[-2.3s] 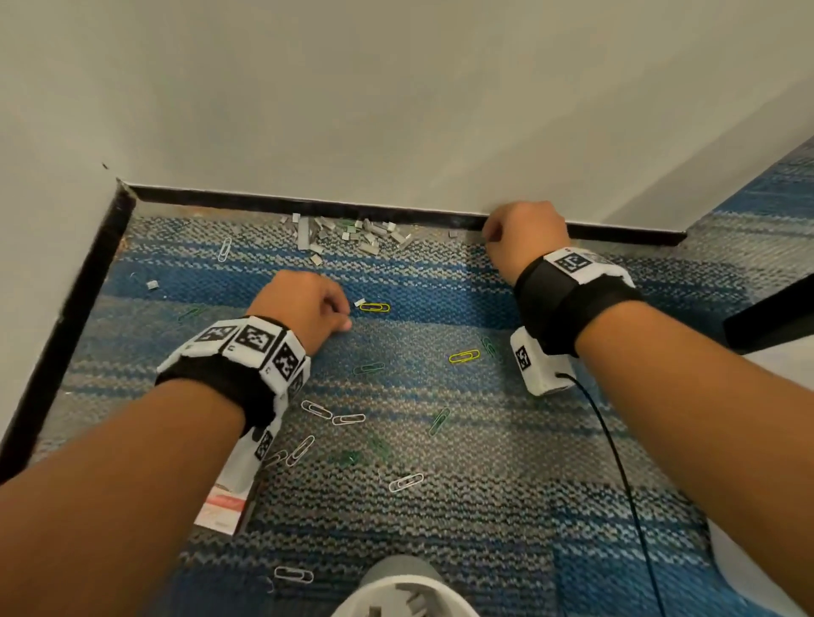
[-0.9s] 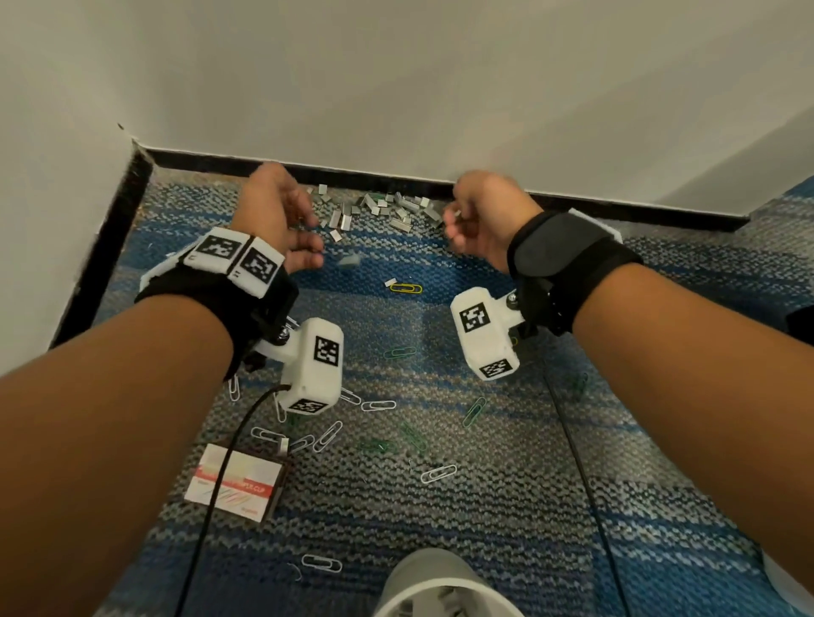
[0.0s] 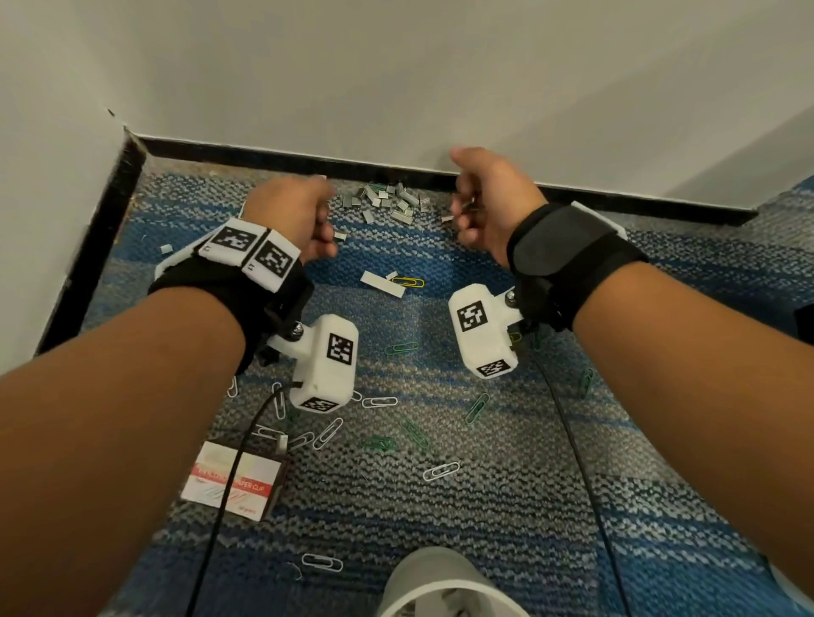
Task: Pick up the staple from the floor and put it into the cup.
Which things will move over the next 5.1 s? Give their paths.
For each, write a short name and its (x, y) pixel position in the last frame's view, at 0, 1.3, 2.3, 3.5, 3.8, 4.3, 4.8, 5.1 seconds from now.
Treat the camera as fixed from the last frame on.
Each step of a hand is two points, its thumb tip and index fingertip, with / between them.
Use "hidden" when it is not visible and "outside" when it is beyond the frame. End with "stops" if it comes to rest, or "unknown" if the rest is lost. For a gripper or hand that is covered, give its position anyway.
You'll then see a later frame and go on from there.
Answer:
long silver staple strip: (382, 284) (382, 284) (382, 284) (382, 284) (382, 284) (382, 284) (364, 280) (368, 276)
left hand: (330, 185)/(326, 198) (334, 219)/(325, 217) (346, 374)/(372, 379) outside outside (149, 389)/(152, 411) (164, 259)/(166, 228) (171, 250)/(177, 247)
right hand: (449, 162)/(463, 192) (414, 199)/(427, 192) (500, 379)/(483, 392) outside outside (462, 354)/(441, 358) (357, 287)/(362, 255) (367, 274)/(355, 252)

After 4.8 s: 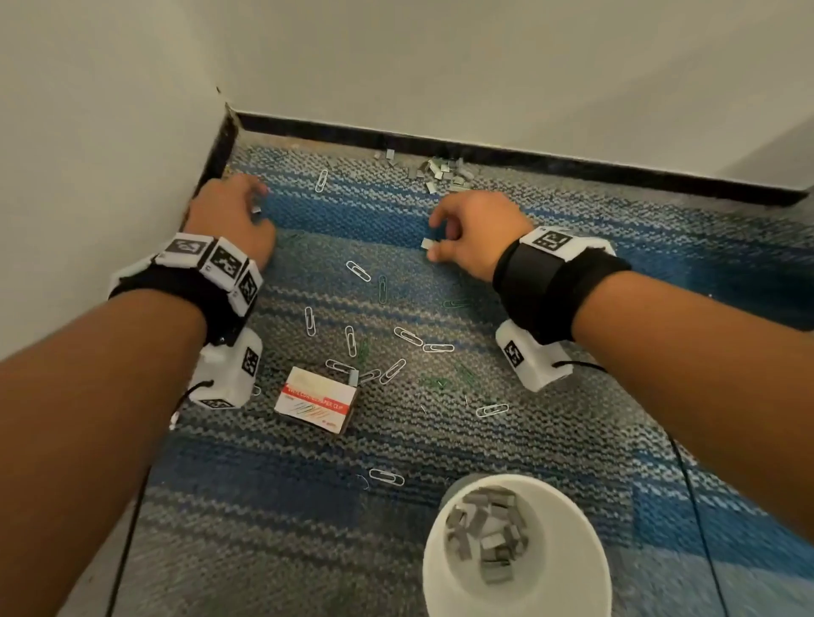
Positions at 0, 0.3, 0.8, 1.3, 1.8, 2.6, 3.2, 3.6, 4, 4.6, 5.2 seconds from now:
long silver staple strip: (430, 244) (433, 241) (463, 231) (495, 220) (528, 210) hidden hidden hidden hidden hidden (609, 351)
left hand: (263, 216)/(264, 190) (264, 211)/(267, 210) (287, 199)/(289, 208) (358, 169)/(349, 173) (316, 156)/(313, 147) (313, 153)/(307, 151) (329, 140)/(332, 145) (359, 151)/(345, 151) (404, 155)/(399, 180) (440, 179)/(416, 186) (490, 309)/(471, 343)
right hand: (425, 247)/(430, 221) (434, 237)/(423, 218) (479, 215)/(466, 209) (458, 213)/(452, 223) (512, 178)/(504, 186) (499, 206)/(512, 197) (531, 170)/(528, 194) (511, 163)/(511, 187) (488, 176)/(493, 180) (478, 169)/(487, 185) (620, 326)/(636, 302)

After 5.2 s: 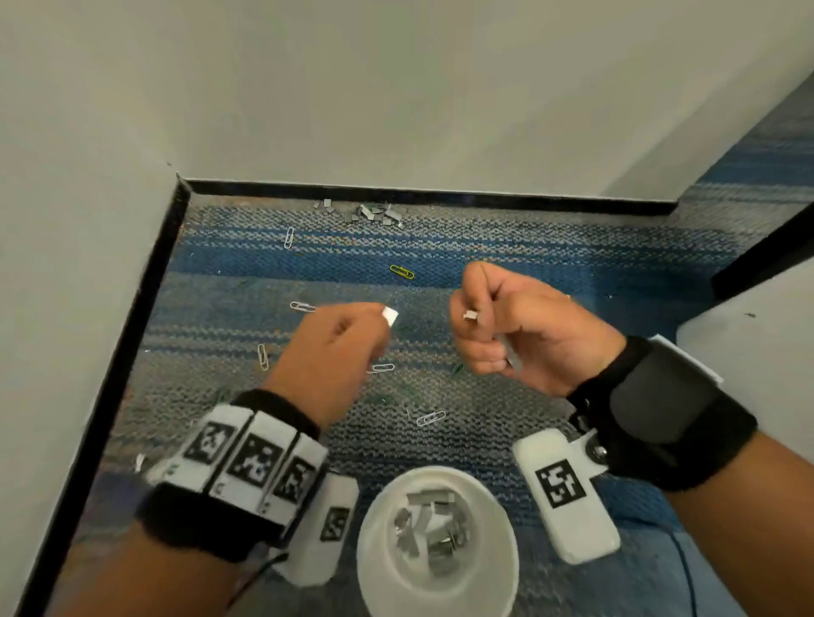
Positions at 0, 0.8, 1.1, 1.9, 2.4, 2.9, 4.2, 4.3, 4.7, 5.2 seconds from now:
long silver staple strip: (511, 354) hidden hidden (433, 532) stops
bunch of small staple pieces: (379, 215) (379, 215) (379, 215) (379, 215) (379, 215) (379, 215) (374, 216) (375, 216) (403, 225) (443, 277)
left hand: (390, 329)/(374, 358) (448, 565)/outside (435, 612)/(458, 600) (383, 404)/(367, 412) (338, 224)/(347, 223) (362, 224)/(360, 209) (326, 200)/(315, 196) (328, 201)/(314, 198) (330, 212)/(330, 214) (318, 262)/(326, 243)
right hand: (481, 331)/(491, 310) (466, 521)/(441, 524) (463, 516)/(442, 510) (461, 349)/(457, 347) (404, 216)/(406, 213) (388, 217)/(396, 213) (357, 220)/(364, 212) (358, 222)/(366, 213) (399, 212)/(393, 211) (427, 261)/(405, 239)

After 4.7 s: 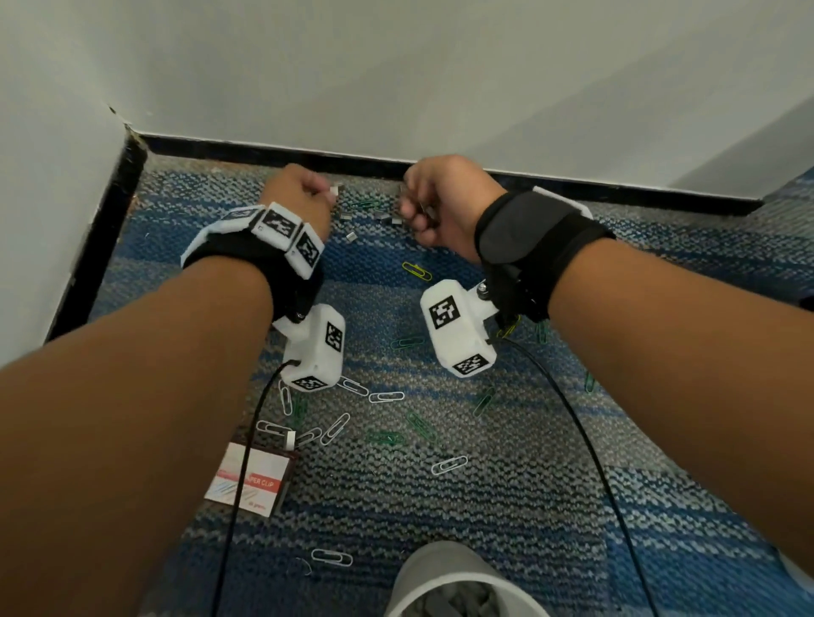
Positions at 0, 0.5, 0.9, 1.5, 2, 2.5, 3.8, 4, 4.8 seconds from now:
bunch of small staple pieces: (420, 211) (473, 285) (489, 527) (453, 612) stops
handful of small staple bits: hidden (387, 236) (387, 236) (387, 236) (387, 236) (387, 236) (438, 192) (433, 195) (415, 204)
left hand: (329, 189)/(328, 191) (313, 263)/(325, 239) outside/(417, 554) outside (365, 427)/(366, 428) (353, 246)/(360, 229) (336, 214)/(332, 218) (347, 211)/(325, 224) (341, 230)/(340, 221)
right hand: (420, 196)/(413, 195) (462, 271)/(437, 242) (541, 586)/(493, 529) outside (525, 380)/(523, 394) (413, 216)/(395, 195) (442, 171)/(419, 167) (399, 178)/(414, 201) (418, 185)/(421, 180)

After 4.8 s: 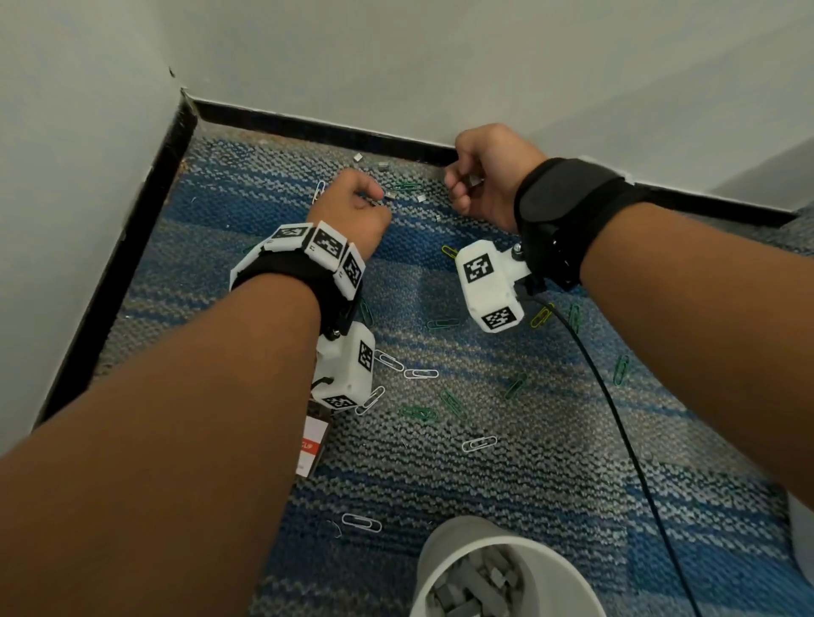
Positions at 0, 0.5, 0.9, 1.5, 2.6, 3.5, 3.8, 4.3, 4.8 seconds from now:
handful of small staple bits: (472, 183) (475, 190) (477, 195) hidden hidden hidden hidden hidden (574, 368)
left hand: (382, 209)/(384, 200) (378, 204)/(366, 202) (376, 193)/(378, 206) (400, 222)/(389, 220) (360, 157)/(357, 153) (383, 152)/(381, 156) (341, 134)/(341, 151) (247, 229)/(253, 246) (343, 346)/(363, 340)
right hand: (465, 170)/(471, 164) (423, 182)/(423, 182) (455, 174)/(458, 180) (429, 212)/(436, 211) (422, 171)/(426, 166) (378, 206)/(385, 192) (378, 192)/(381, 175) (422, 186)/(434, 196) (544, 316)/(533, 339)

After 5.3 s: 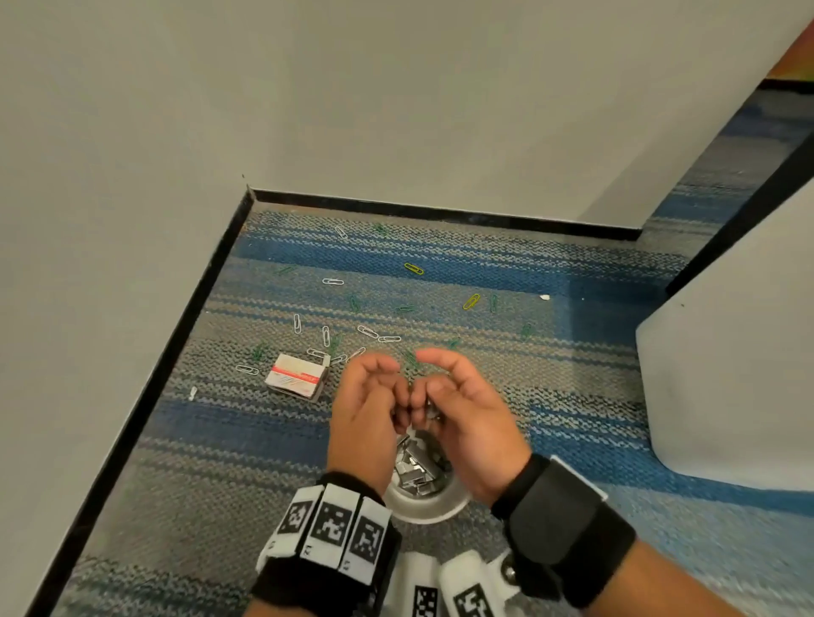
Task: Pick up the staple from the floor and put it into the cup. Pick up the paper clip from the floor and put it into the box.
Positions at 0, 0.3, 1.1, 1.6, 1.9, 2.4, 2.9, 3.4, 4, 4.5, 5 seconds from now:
white plastic cup: (424, 477) (424, 477) (424, 477) (422, 453) (421, 348) hidden hidden hidden hidden hidden hidden
long silver staple strip: (424, 461) hidden hidden (422, 459) (421, 361) hidden hidden hidden hidden hidden hidden
bunch of small staple pieces: (418, 466) (418, 466) (418, 466) (419, 462) (418, 365) hidden hidden hidden hidden hidden hidden
handful of small staple bits: (430, 410) (429, 426) (426, 471) (417, 467) (418, 349) hidden hidden hidden hidden hidden hidden
left hand: (389, 396)/(401, 372) (394, 417)/(396, 378) (404, 415)/(403, 375) (362, 410)/(379, 425) (361, 298)/(375, 288) unknown
right hand: (424, 385)/(412, 359) (440, 430)/(428, 358) (428, 411)/(422, 367) (426, 527)/(442, 405) (424, 411)/(464, 289) unknown

